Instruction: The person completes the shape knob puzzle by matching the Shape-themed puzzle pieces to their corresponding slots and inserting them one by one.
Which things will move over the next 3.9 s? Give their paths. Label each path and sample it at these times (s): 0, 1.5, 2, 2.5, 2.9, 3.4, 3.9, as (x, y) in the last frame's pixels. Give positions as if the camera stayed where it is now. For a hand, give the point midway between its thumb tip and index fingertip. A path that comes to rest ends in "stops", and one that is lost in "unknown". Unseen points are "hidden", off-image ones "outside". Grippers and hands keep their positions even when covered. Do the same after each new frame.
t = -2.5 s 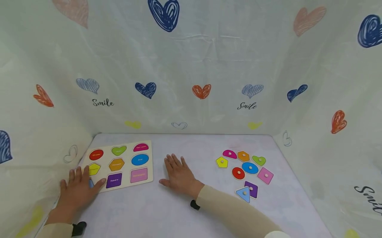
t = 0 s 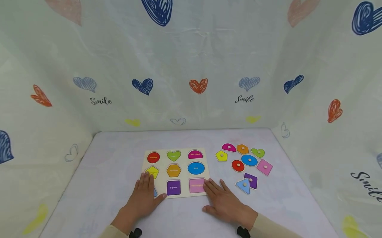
wooden shape puzzle board: (174, 172) (183, 180) stops
right hand: (200, 200) (211, 206) (212, 206) (214, 197) (229, 172) (238, 165) (239, 166)

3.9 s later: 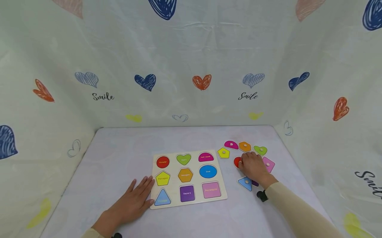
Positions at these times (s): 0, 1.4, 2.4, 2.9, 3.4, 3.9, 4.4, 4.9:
red circle puzzle piece: (240, 163) (195, 152) (170, 159) (163, 161) stops
right hand: (241, 163) (195, 153) (170, 159) (162, 160) stops

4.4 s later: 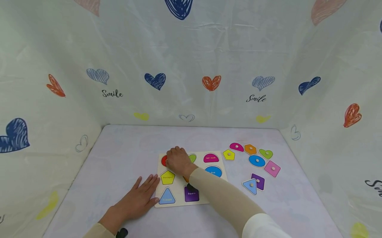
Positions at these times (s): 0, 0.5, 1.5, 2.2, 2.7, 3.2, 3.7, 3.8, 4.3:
right hand: (166, 159) (166, 160) (196, 149) (237, 143) (263, 148) (270, 154) (269, 154) (269, 154) (267, 151)

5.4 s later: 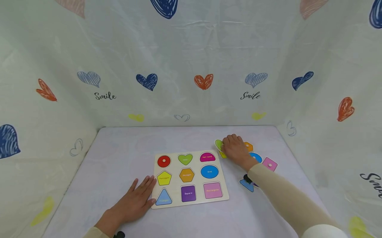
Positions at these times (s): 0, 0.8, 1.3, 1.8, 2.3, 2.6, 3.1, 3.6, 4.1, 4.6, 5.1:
green heart puzzle piece: (221, 145) (192, 152) (185, 157) stops
right hand: (223, 146) (193, 152) (185, 156) (185, 158) stops

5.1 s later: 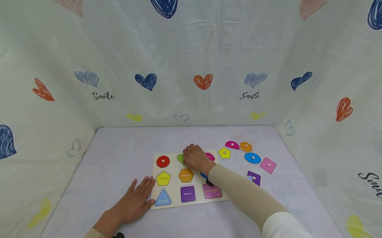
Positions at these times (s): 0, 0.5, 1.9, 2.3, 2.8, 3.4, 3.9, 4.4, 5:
magenta semicircle puzzle piece: (232, 145) (232, 145) (232, 145) (232, 145) (232, 145) (232, 144) (231, 142) (223, 145) (211, 151)
right hand: (184, 159) (185, 156) (226, 144) (235, 145) (234, 145) (232, 145) (232, 144) (223, 145) (211, 152)

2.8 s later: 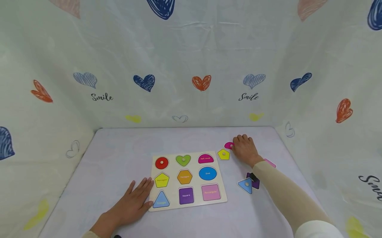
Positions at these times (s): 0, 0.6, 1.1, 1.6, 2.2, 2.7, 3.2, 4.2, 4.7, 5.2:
magenta semicircle puzzle piece: (231, 146) (231, 146) (230, 143) (222, 146) (210, 152) (206, 155) stops
right hand: (233, 146) (232, 146) (231, 145) (222, 146) (210, 153) (206, 156) stops

